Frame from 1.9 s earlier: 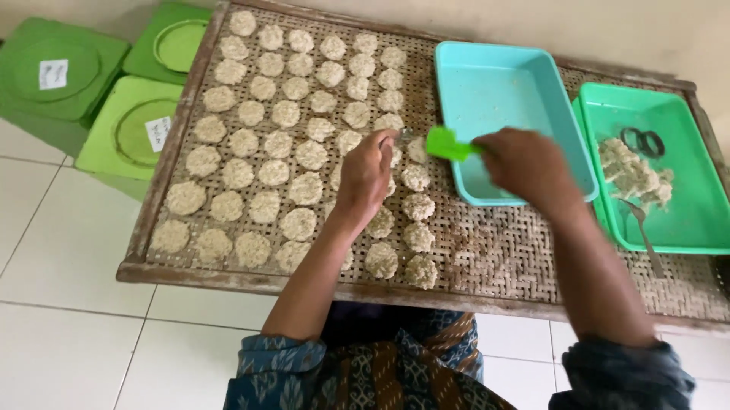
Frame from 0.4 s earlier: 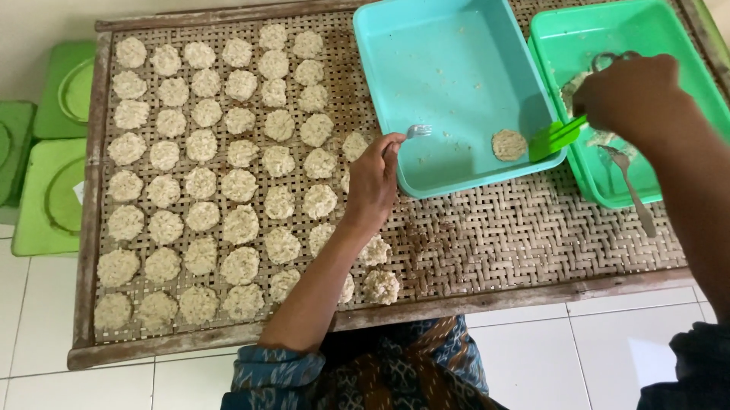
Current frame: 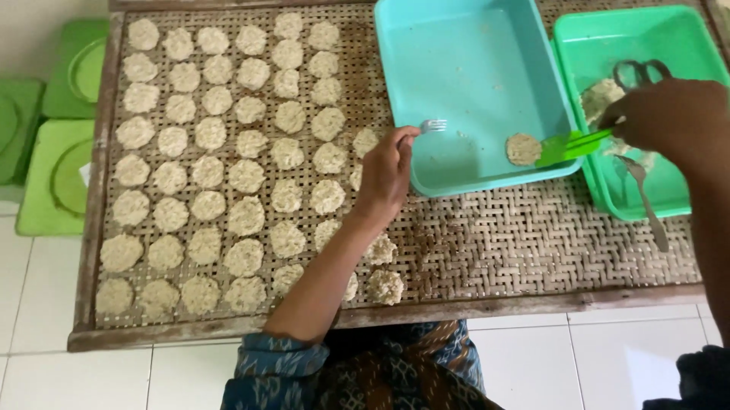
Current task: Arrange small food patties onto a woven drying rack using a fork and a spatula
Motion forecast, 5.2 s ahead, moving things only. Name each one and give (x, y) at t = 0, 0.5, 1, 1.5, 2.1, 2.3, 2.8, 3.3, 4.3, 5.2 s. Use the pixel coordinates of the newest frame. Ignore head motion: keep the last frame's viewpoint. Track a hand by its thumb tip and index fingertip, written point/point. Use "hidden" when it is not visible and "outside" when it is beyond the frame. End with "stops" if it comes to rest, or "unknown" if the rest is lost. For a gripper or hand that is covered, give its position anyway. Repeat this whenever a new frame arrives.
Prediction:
green plastic spatula: (582, 143) (569, 152) (553, 112) (425, 89) (386, 103) (384, 107) (380, 110) (387, 100) (376, 113) (390, 98)
shiny metal fork: (423, 128) (422, 128) (389, 113) (284, 101) (323, 120) (336, 112) (340, 113) (342, 116) (333, 125) (330, 121)
small round patty: (522, 149) (518, 146) (503, 108) (376, 99) (351, 109) (348, 107) (348, 107) (342, 110) (338, 114) (327, 119)
left hand: (409, 140)/(416, 134) (409, 139)/(416, 131) (360, 123)/(377, 111) (259, 122)/(271, 105) (310, 131)/(325, 119) (329, 128)/(335, 115) (341, 132)/(345, 118) (342, 133)/(345, 123) (330, 136)/(333, 124) (314, 128)/(319, 119)
right hand: (624, 127)/(616, 129) (601, 147)/(595, 144) (593, 116)/(586, 105) (463, 79)/(451, 67) (410, 99)/(408, 94) (407, 102)/(412, 101) (413, 95)/(420, 113) (426, 97)/(428, 109) (404, 124)/(395, 114) (421, 107)/(410, 100)

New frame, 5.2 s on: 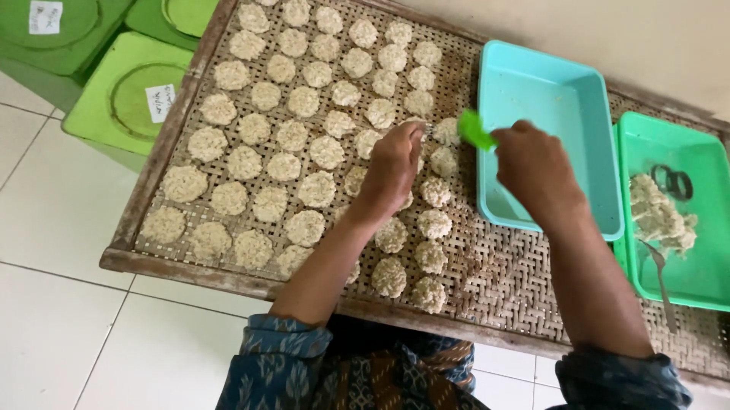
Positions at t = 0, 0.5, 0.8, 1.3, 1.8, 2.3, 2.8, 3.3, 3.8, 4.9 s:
green plastic spatula: (481, 136) (478, 138) (478, 137) (472, 129) (468, 132) (478, 139) (487, 131) (472, 140) (489, 121) (479, 131)
shiny metal fork: (431, 135) (430, 132) (431, 121) (415, 114) (412, 115) (415, 118) (414, 120) (420, 123) (415, 120) (415, 127)
left hand: (425, 135)/(427, 129) (425, 136)/(429, 130) (420, 130)/(427, 119) (409, 124)/(415, 112) (402, 122)/(412, 114) (405, 125)/(412, 116) (407, 133)/(411, 118) (411, 130)/(419, 121) (405, 128)/(416, 123) (405, 131)/(415, 125)
right hand: (508, 153)/(498, 144) (502, 153)/(491, 144) (504, 149)/(494, 142) (493, 144)/(488, 131) (489, 141)/(480, 134) (505, 146)/(504, 151) (523, 152)/(503, 132) (506, 144)/(490, 141) (517, 128)/(503, 121) (505, 133)/(502, 140)

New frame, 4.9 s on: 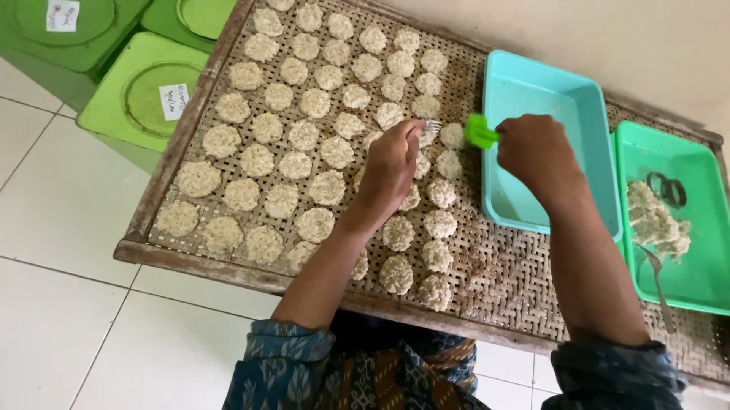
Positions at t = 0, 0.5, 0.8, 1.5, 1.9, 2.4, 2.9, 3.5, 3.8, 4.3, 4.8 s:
green plastic spatula: (486, 134) (586, 209) (570, 314) (535, 295) (538, 317) (550, 304) (608, 307) (501, 254) (490, 284) (479, 329) (677, 330)
shiny metal fork: (425, 129) (452, 154) (481, 201) (503, 292) (497, 313) (512, 296) (510, 326) (474, 244) (457, 229) (473, 225) (494, 220)
light blue plastic tray: (550, 143) (550, 143) (550, 143) (550, 143) (550, 143) (550, 143) (550, 143) (547, 194) (552, 215) (549, 238) (552, 235)
left hand: (416, 133)/(425, 127) (432, 172)/(439, 156) (456, 225)/(464, 210) (483, 333)/(499, 313) (476, 348)/(495, 329) (488, 346)/(500, 324) (472, 374)/(492, 354) (426, 322)/(440, 290) (420, 297)/(431, 268) (435, 286)/(448, 259) (464, 280)/(465, 255)
right hand: (511, 137)/(508, 144) (576, 250)/(587, 255) (550, 340)/(549, 339) (494, 332)/(497, 327) (490, 349)/(495, 344) (503, 345)/(502, 333) (565, 328)/(554, 312) (518, 273)/(522, 270) (515, 296)/(512, 293) (506, 338)/(502, 336) (640, 326)/(638, 306)

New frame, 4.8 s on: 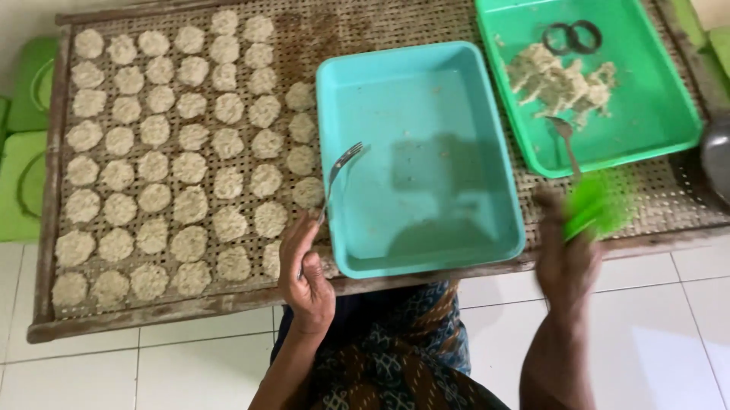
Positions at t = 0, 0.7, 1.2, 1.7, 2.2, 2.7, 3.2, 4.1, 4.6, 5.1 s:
green plastic spatula: (591, 210) (519, 150) (525, 182) (547, 236) (595, 246) (404, 209) (391, 186) (285, 172) (273, 169) (257, 176)
shiny metal fork: (333, 177) (352, 173) (382, 181) (388, 183) (403, 184) (462, 171) (458, 178) (359, 159) (347, 153) (330, 155)
green plastic tray: (584, 74) (574, 81) (578, 115) (605, 154) (584, 153) stops
dark ring mold: (558, 39) (558, 39) (558, 39) (558, 39) (558, 39) (558, 39) (558, 39) (558, 39) (572, 118) (592, 105)
dark ring mold: (584, 36) (584, 36) (584, 36) (584, 36) (584, 36) (584, 36) (584, 36) (602, 121) (598, 112) hidden
left hand: (315, 253)/(317, 225) (329, 247)/(337, 214) (353, 244)/(364, 218) (360, 242)/(369, 220) (373, 243)/(382, 220) (420, 222)/(431, 205) (424, 218)/(436, 194) (308, 189)/(323, 178) (296, 185)/(311, 174) (282, 191)/(296, 176)
right hand: (551, 219)/(546, 197) (540, 193)/(544, 189) (541, 226)/(546, 218) (555, 278)/(565, 266) (578, 287)/(581, 262) (453, 232)/(451, 228) (447, 222)/(439, 197) (596, 125)/(612, 104) (586, 122)/(602, 115) (626, 103)/(628, 100)

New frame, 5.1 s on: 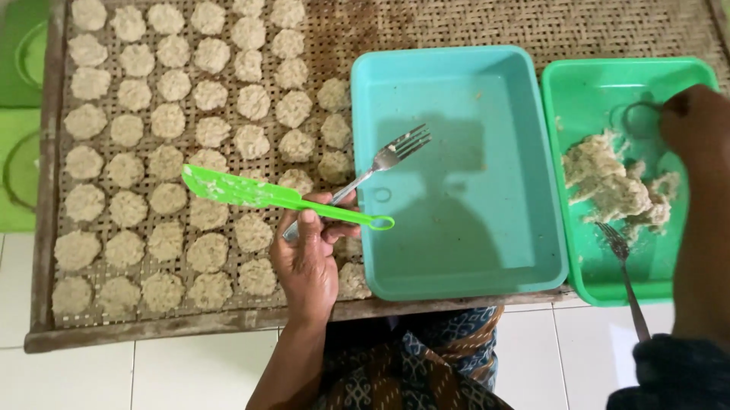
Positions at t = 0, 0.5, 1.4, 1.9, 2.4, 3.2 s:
green plastic spatula: (283, 198) (285, 204) (247, 236) (252, 249) (304, 243) (287, 258)
shiny metal fork: (365, 177) (366, 184) (332, 209) (337, 222) (380, 230) (363, 236)
dark ring mold: (642, 120) (492, 196) (411, 236) stops
woven bamboo drying rack: (399, 148) (399, 148) (399, 148) (399, 148) (399, 148) (377, 145)
left hand: (311, 216)/(325, 198) (312, 223)/(328, 205) (273, 250)/(296, 234) (278, 264)/(301, 246) (325, 263)/(345, 249) (312, 279)/(328, 262)
right hand: (670, 114)/(672, 110) (526, 172)/(525, 171) (429, 234)/(429, 212) (457, 274)/(447, 262) (494, 293)/(479, 274) (484, 293)/(470, 312)

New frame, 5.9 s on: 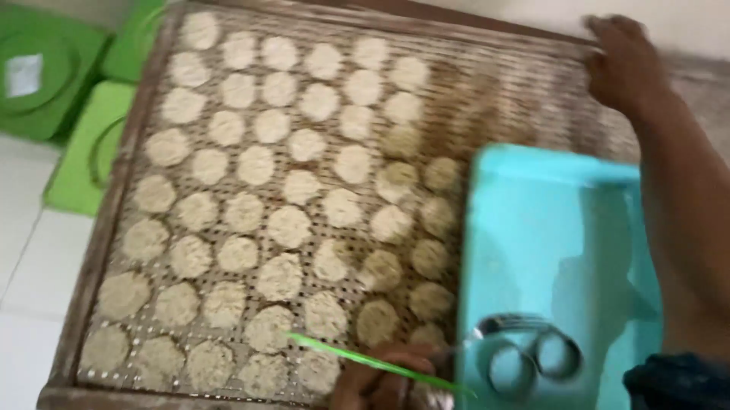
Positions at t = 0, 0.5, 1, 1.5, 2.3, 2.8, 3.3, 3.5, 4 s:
green plastic spatula: (376, 364) (346, 399) outside outside outside outside outside outside outside
shiny metal fork: (470, 337) (453, 371) (477, 406) (494, 408) outside outside outside outside outside
woven bamboo drying rack: (468, 233) (512, 268) (477, 255) (502, 271) (530, 257) (545, 269) (547, 295) (558, 304) (617, 326)
left hand: (397, 378)/(419, 376) outside/(397, 400) outside outside outside outside outside outside outside
right hand: (595, 63)/(587, 29) outside outside outside outside/(557, 390) outside/(551, 402) outside outside outside

